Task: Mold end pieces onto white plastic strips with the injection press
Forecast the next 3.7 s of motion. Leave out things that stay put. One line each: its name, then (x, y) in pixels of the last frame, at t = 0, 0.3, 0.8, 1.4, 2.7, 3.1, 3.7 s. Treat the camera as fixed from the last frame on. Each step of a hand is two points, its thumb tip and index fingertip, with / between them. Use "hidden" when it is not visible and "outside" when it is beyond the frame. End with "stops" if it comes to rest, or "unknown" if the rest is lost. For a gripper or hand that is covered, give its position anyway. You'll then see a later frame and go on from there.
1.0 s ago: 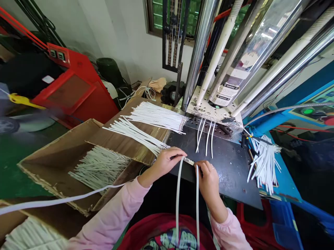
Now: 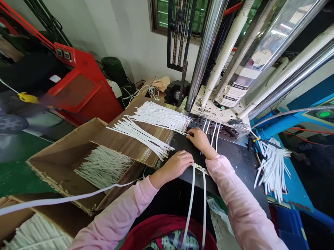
slotted metal holder bar: (200, 168) (196, 167) (196, 167) (196, 167) (200, 166) (200, 167) (214, 146)
white plastic strip: (190, 205) (191, 205) (191, 205) (191, 205) (193, 195) (190, 185) (187, 177)
white plastic strip: (205, 208) (205, 212) (205, 212) (205, 212) (206, 200) (203, 189) (202, 181)
white plastic strip: (170, 128) (168, 130) (271, 199) (231, 210) (232, 207) (227, 195) (207, 184)
white plastic strip: hidden hidden (162, 127) (175, 180) (174, 184) (176, 178) (176, 173)
bunch of four white plastic strips: (211, 133) (211, 133) (211, 133) (211, 133) (211, 133) (215, 129) (228, 194)
left hand: (193, 164)/(194, 166) (181, 148)/(187, 149) (184, 133)/(183, 137) (156, 148)/(172, 134) (188, 158)/(189, 162) (188, 163)/(192, 161) (193, 144)/(198, 140)
right hand: (189, 135)/(188, 134) (201, 133)/(200, 134) (230, 170)/(227, 167) (208, 173)/(205, 172) (227, 121)/(225, 120) (219, 115)/(222, 111) (235, 153)/(233, 158)

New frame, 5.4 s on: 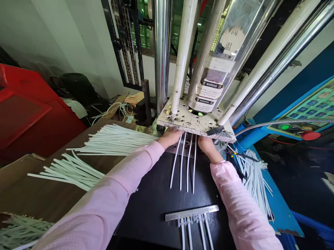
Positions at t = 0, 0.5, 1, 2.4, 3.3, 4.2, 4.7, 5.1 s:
slotted metal holder bar: (192, 213) (192, 213) (192, 213) (192, 213) (178, 231) (151, 231) (165, 218) (174, 209)
white plastic strip: (194, 165) (194, 165) (194, 165) (189, 174) stops
bunch of four white plastic strips: (196, 235) (196, 235) (196, 235) (196, 235) (179, 230) (172, 229) (162, 223) (154, 218)
comb-shaped plastic runner: (192, 220) (192, 220) (192, 220) (192, 220) (236, 225) hidden hidden hidden
right hand: (200, 137)/(194, 130) (199, 139)/(194, 133) (199, 138)/(195, 132) (226, 245)/(229, 219) (251, 226)/(236, 216) (168, 231)/(176, 225) unknown

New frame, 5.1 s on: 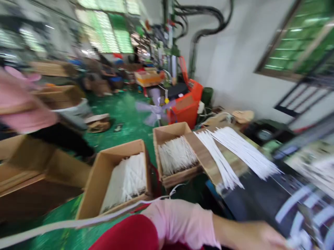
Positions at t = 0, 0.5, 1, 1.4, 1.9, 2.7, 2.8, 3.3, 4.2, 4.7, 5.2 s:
slotted metal holder bar: (322, 248) outside (272, 219) (268, 205) (286, 216) (286, 216) (286, 216) (279, 224) (274, 222) (270, 222) (270, 222)
bunch of four white plastic strips: (244, 223) (240, 205) (215, 152) (211, 155) hidden hidden hidden hidden hidden hidden hidden
white plastic strip: hidden hidden hidden hidden hidden outside outside (254, 204) (248, 233) (254, 235) (254, 235)
white plastic strip: hidden hidden hidden hidden hidden hidden hidden hidden hidden (258, 175) (299, 202)

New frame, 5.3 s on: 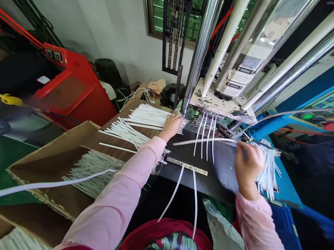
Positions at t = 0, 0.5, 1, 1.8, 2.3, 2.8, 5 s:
slotted metal holder bar: hidden hidden hidden hidden hidden (216, 127) (212, 175)
slotted metal holder bar: (187, 166) (187, 166) (187, 166) (192, 167) (193, 167) (205, 139) hidden
white plastic strip: (202, 137) (202, 137) (202, 137) (202, 137) (202, 137) (200, 166) (206, 196)
white plastic strip: (208, 138) (208, 138) (208, 138) (208, 138) (208, 138) (209, 168) (215, 196)
white plastic strip: (213, 140) (213, 140) (213, 140) (213, 140) (213, 140) (218, 170) (220, 196)
white plastic strip: (197, 135) (197, 135) (197, 135) (197, 135) (197, 135) (192, 170) (202, 195)
white plastic strip: (173, 195) (173, 195) (173, 195) (174, 194) (177, 183) (192, 173) (197, 139)
white plastic strip: (196, 203) (196, 203) (196, 203) (196, 201) (194, 187) (203, 176) (210, 142)
white plastic strip: (206, 140) (226, 193) (219, 212) (215, 213) (213, 192) (202, 180) (211, 141)
white plastic strip: hidden (170, 114) (167, 206) (175, 206) (175, 185) (177, 177) (199, 141)
left hand: (181, 123)/(181, 125) (178, 107)/(179, 107) (164, 147)/(169, 145) (178, 161)/(180, 164) (176, 164)/(182, 163) (185, 145)/(188, 142) (200, 118)/(205, 118)
right hand: (238, 147)/(236, 144) (204, 172)/(202, 172) (199, 170)/(197, 171) (222, 140)/(220, 137) unknown

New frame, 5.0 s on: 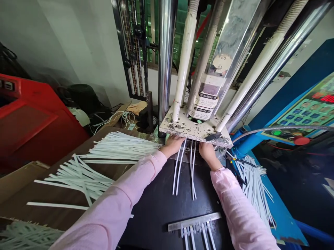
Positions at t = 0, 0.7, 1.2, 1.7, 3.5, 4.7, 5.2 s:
slotted metal holder bar: (194, 222) (194, 222) (194, 222) (194, 222) outside (184, 220) (182, 222)
white plastic strip: (193, 240) (193, 240) (193, 240) (193, 240) outside hidden hidden
white plastic strip: (205, 238) (205, 238) (205, 238) (205, 238) outside hidden hidden
white plastic strip: (211, 236) (211, 236) (211, 236) (211, 236) outside hidden hidden
white plastic strip: (186, 240) (186, 240) (186, 240) (186, 240) outside hidden hidden
white plastic strip: (194, 167) (194, 172) (191, 173) stops
comb-shaped plastic runner: (196, 228) (196, 228) (196, 228) (196, 228) outside hidden hidden
left hand: (179, 142)/(184, 140) (186, 142)/(187, 139) (173, 149)/(180, 142) (121, 236)/(135, 203) (149, 223)/(152, 219) outside outside

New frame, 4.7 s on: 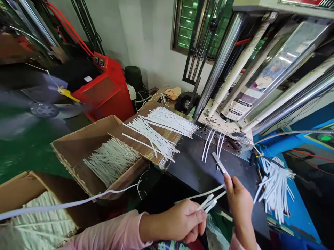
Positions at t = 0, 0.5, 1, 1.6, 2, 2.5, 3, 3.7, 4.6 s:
slotted metal holder bar: (221, 165) (224, 160) (200, 166) (202, 160) (202, 160) (202, 160) (203, 169) (205, 172) (193, 167)
bunch of four white plastic strips: (205, 203) (207, 202) (151, 123) hidden hidden hidden hidden hidden hidden
white plastic strip: hidden hidden hidden hidden (186, 141) (210, 164) (224, 214) (215, 221) (198, 203)
white plastic strip: hidden hidden hidden hidden hidden (195, 88) (186, 203) (189, 210) (181, 203)
left hand: (208, 203)/(202, 226) (224, 186)/(221, 208) (176, 135)/(179, 135) (190, 125)/(192, 125) (191, 126)/(191, 128) (195, 96)/(196, 95) (198, 161)/(201, 163) (202, 166)/(204, 170) (190, 161)/(191, 165)
right hand: (223, 178)/(224, 184) (222, 170)/(222, 176) (202, 172)/(202, 169) (191, 138)/(191, 138) (199, 147)/(197, 148) (236, 148)/(233, 145) (211, 175)/(209, 176) (206, 178)/(205, 171) (196, 172)/(192, 166)

